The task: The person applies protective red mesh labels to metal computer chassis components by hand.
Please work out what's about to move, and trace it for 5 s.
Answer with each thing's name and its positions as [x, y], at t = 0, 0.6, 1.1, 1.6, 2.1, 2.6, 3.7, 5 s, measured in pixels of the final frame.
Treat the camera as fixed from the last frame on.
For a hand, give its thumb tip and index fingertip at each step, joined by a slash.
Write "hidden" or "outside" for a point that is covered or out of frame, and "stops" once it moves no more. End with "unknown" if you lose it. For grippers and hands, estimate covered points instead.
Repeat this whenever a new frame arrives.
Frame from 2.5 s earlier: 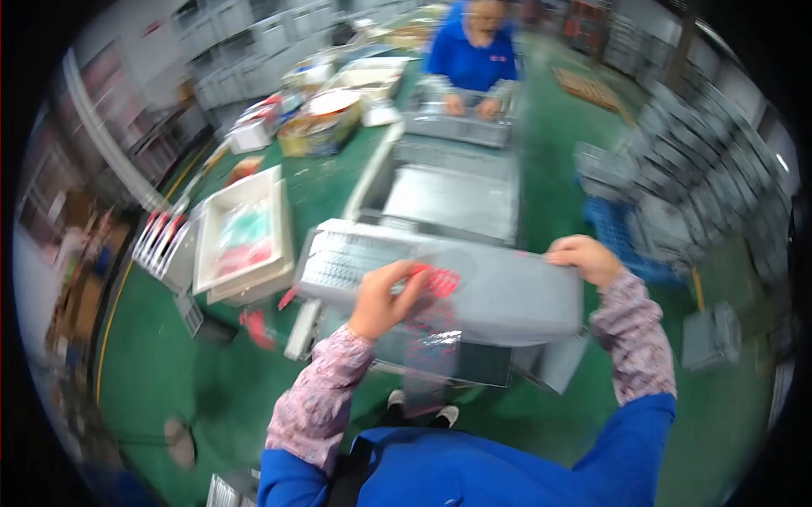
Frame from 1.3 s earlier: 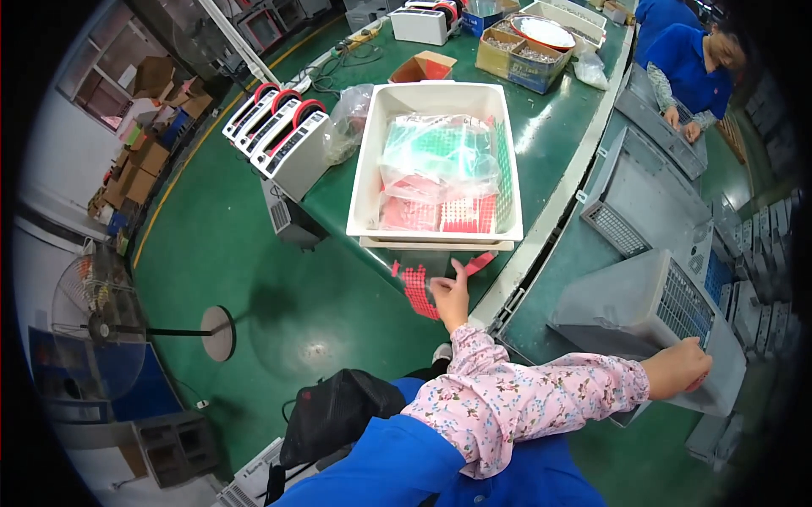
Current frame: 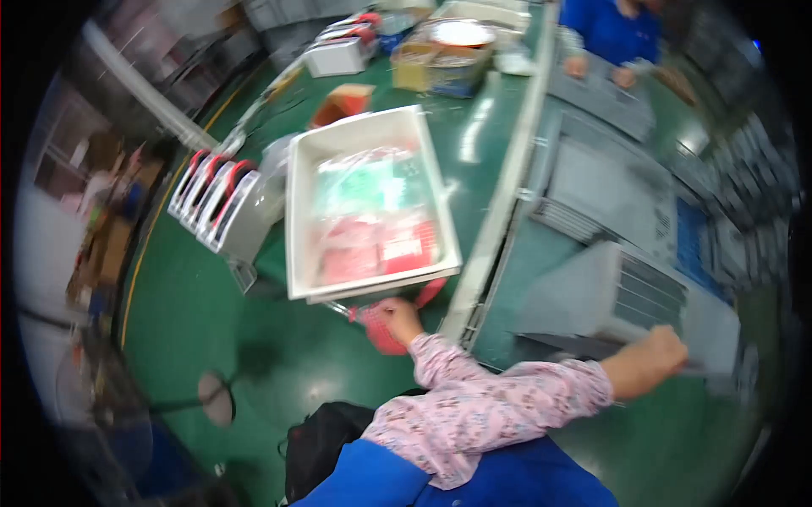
gray metal computer chassis: [628, 311] [675, 337] [645, 322] [674, 358] [679, 373] [682, 424] [663, 439] [660, 447]
clear sheet of red stickers: [383, 330] [619, 366] [547, 330] [501, 322] [597, 440] [579, 461] [570, 469] [570, 469]
left hand: [670, 372]/[672, 365] [606, 353]/[611, 352] [521, 325]/[525, 321] [492, 316]/[498, 312] [587, 422]/[600, 419] [579, 444]/[589, 440] [577, 459]/[585, 453] [567, 463]/[576, 460]
right hand: [377, 311]/[379, 308] [641, 402]/[638, 401] [704, 317]/[694, 313] [759, 304]/[742, 311] [725, 271]/[722, 267] [618, 469]/[617, 467] [604, 481]/[607, 475] [604, 490]/[610, 484]

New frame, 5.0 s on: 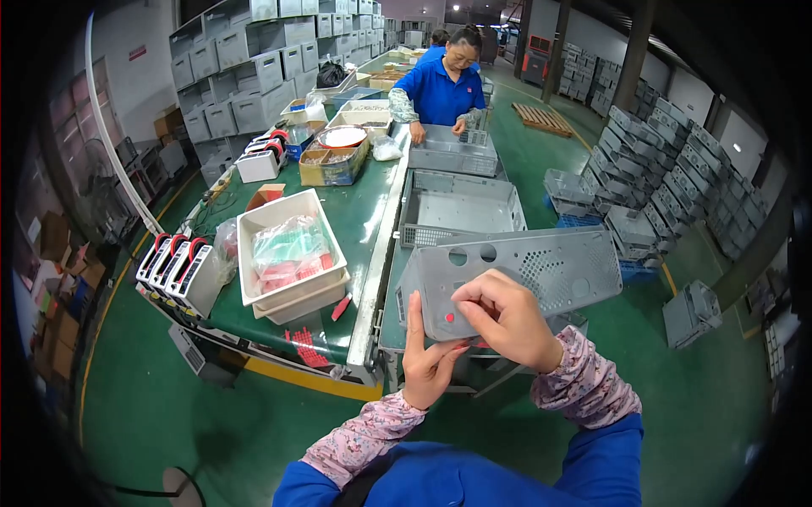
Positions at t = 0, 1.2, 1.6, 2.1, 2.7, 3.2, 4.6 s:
gray metal computer chassis: [507, 281] [508, 243] [503, 236] [484, 236] [476, 235] [479, 277] [510, 291]
clear sheet of red stickers: [464, 351] [425, 336] [418, 332] [425, 305] [423, 288] [367, 352] [464, 285]
left hand: [460, 348]/[461, 337] [423, 323]/[430, 318] [412, 312]/[423, 305] [398, 301]/[413, 293] [408, 290]/[404, 284] [356, 362]/[358, 360] [456, 275]/[460, 272]
right hand: [466, 311]/[463, 300] [446, 308]/[453, 277] [437, 296]/[446, 267] [521, 307]/[524, 281] [525, 209]/[517, 223] [491, 225]/[507, 247] [475, 267]/[473, 260]

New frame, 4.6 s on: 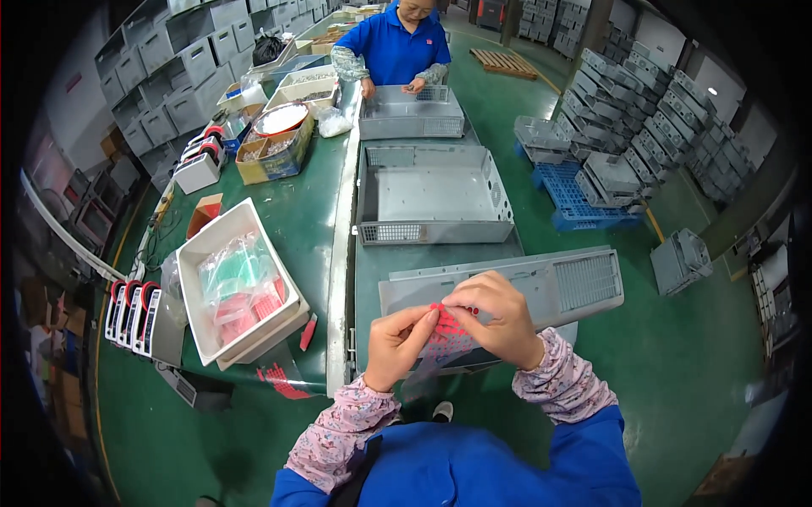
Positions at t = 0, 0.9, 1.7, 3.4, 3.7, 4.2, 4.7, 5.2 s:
clear sheet of red stickers: [444, 332] [445, 350] [462, 355] hidden [464, 355] stops
left hand: [432, 316]/[437, 309] [439, 333]/[442, 329] [441, 352]/[444, 348] unknown
right hand: [456, 309]/[453, 302] [455, 332]/[455, 323] [483, 300]/[484, 294] [476, 297]/[475, 289] [470, 291]/[467, 291] [470, 294]/[466, 295] [471, 298]/[467, 298] [462, 298]/[463, 298]

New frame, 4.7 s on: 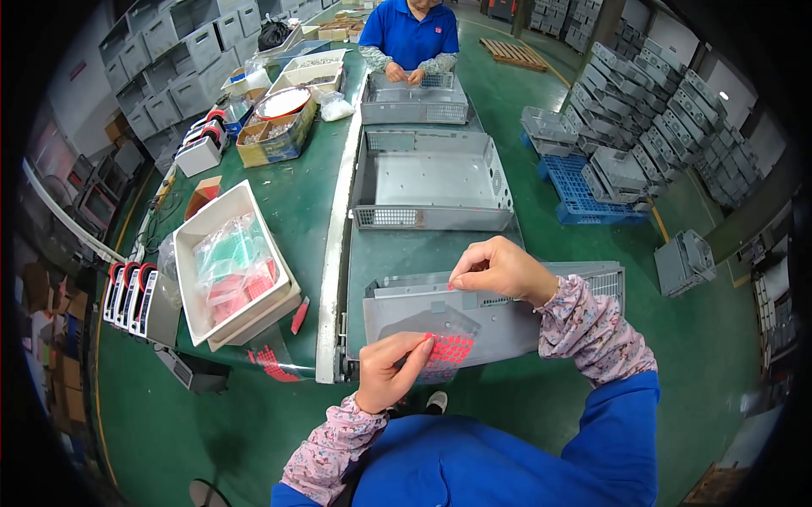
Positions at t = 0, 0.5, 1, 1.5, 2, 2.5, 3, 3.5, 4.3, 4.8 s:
clear sheet of red stickers: [446, 345] [444, 345] [435, 332] [434, 345] [430, 344] [432, 345] [455, 357] stops
right hand: [459, 285]/[455, 285] [450, 285]/[452, 285] [427, 308]/[423, 297] [433, 314]/[433, 305] [436, 315]/[433, 307] [443, 330]/[437, 317] [429, 293]/[429, 289] unknown

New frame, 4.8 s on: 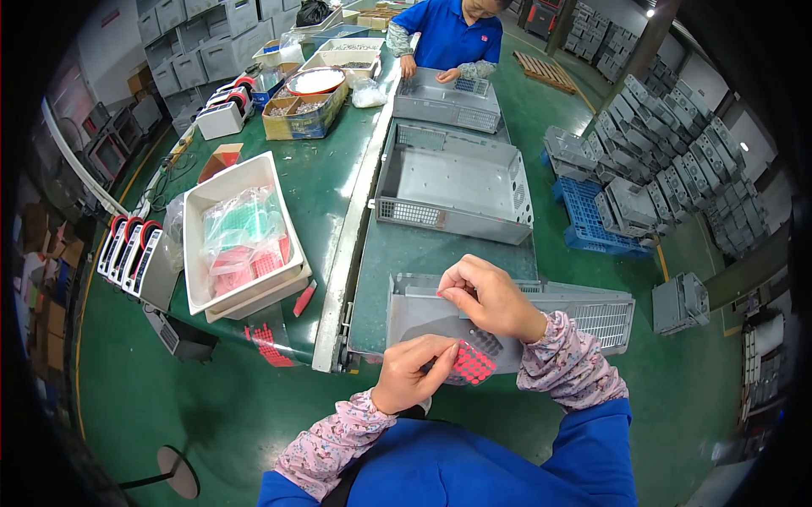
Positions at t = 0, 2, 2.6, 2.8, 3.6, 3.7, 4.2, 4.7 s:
gray metal computer chassis: [510, 326] [510, 326] [510, 326] [510, 326] [454, 307] [444, 302] [469, 301] [507, 236]
clear sheet of red stickers: [472, 363] [474, 361] [473, 356] [474, 351] [491, 336] [492, 335] [493, 346] [368, 387]
left hand: [451, 350]/[456, 344] [453, 350]/[456, 342] [454, 344]/[459, 337] [454, 339]/[457, 334] [478, 322]/[478, 314] [484, 319]/[483, 312] [489, 335]/[490, 327] [356, 378]/[360, 376]

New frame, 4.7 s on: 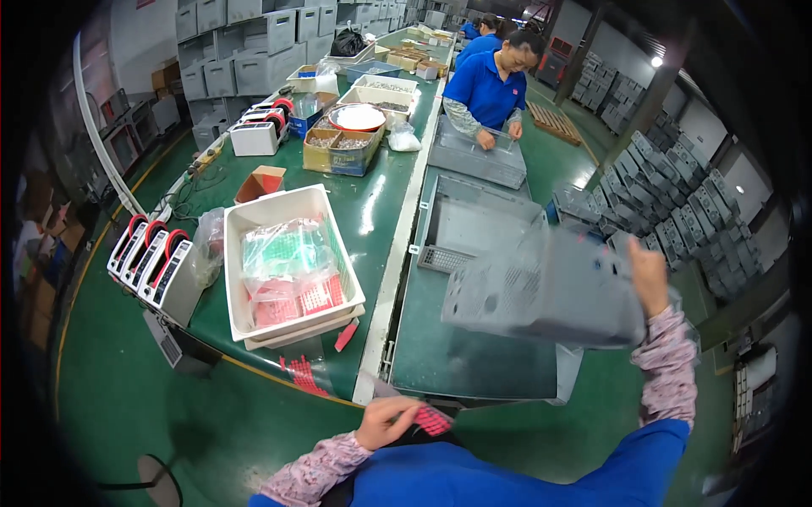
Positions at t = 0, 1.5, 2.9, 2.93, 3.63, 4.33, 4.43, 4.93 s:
gray metal computer chassis: [546, 289] [501, 211] stops
clear sheet of red stickers: [429, 418] [395, 398] [444, 506] [443, 505] [486, 483] [504, 381] [506, 370] [504, 364]
gray metal computer chassis: hidden hidden outside outside [597, 466] [528, 368] [535, 361] [567, 357]
left hand: [418, 411]/[421, 408] [376, 390]/[378, 390] [447, 499]/[442, 499] [446, 498]/[441, 497] [472, 476]/[480, 473] [485, 387]/[485, 381] [490, 374]/[488, 368] [491, 360]/[491, 350]
right hand: [629, 240]/[634, 267] [497, 268]/[502, 264] outside outside [622, 488]/[615, 501] [556, 352]/[562, 348] [562, 343]/[568, 338] [519, 351]/[517, 340]

